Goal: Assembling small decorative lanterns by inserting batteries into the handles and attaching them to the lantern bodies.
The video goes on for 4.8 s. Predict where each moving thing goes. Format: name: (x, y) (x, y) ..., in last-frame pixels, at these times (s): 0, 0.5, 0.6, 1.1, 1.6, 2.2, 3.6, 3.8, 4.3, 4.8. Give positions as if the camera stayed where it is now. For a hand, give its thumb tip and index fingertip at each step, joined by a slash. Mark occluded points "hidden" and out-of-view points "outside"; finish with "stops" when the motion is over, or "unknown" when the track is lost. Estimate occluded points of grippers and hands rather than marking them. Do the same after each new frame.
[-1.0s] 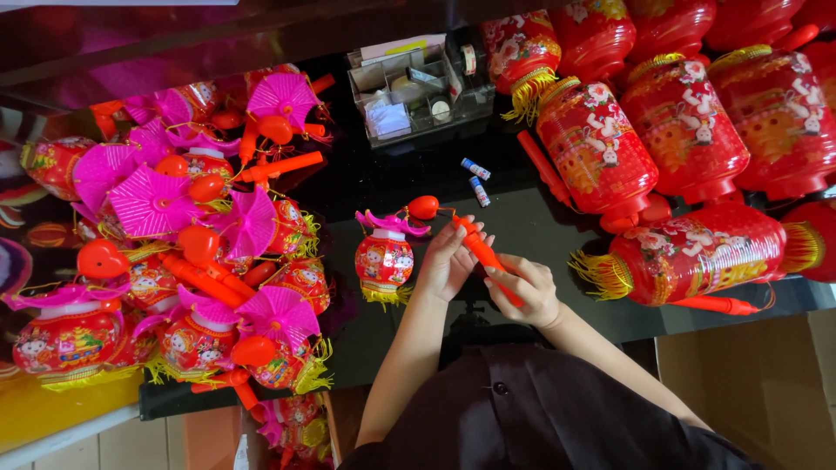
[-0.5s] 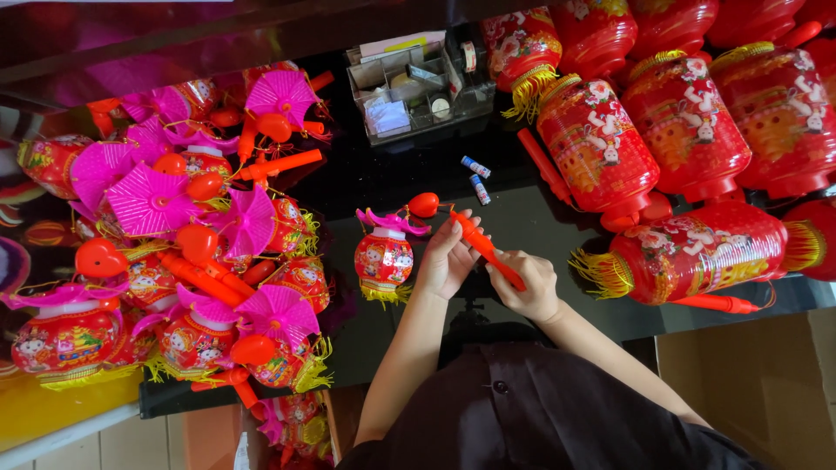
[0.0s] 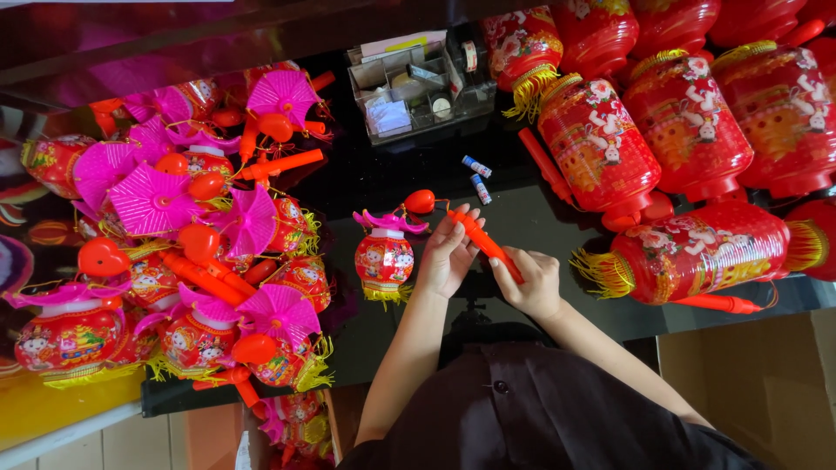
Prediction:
right hand: (495, 259)/(498, 253) (495, 256)/(500, 256) (496, 255)/(499, 254) (508, 247)/(509, 275) (500, 255)/(504, 250) (496, 250)/(495, 250) (489, 251)/(507, 244) (496, 248)/(497, 252) (500, 247)/(503, 249) (488, 254)/(498, 249)

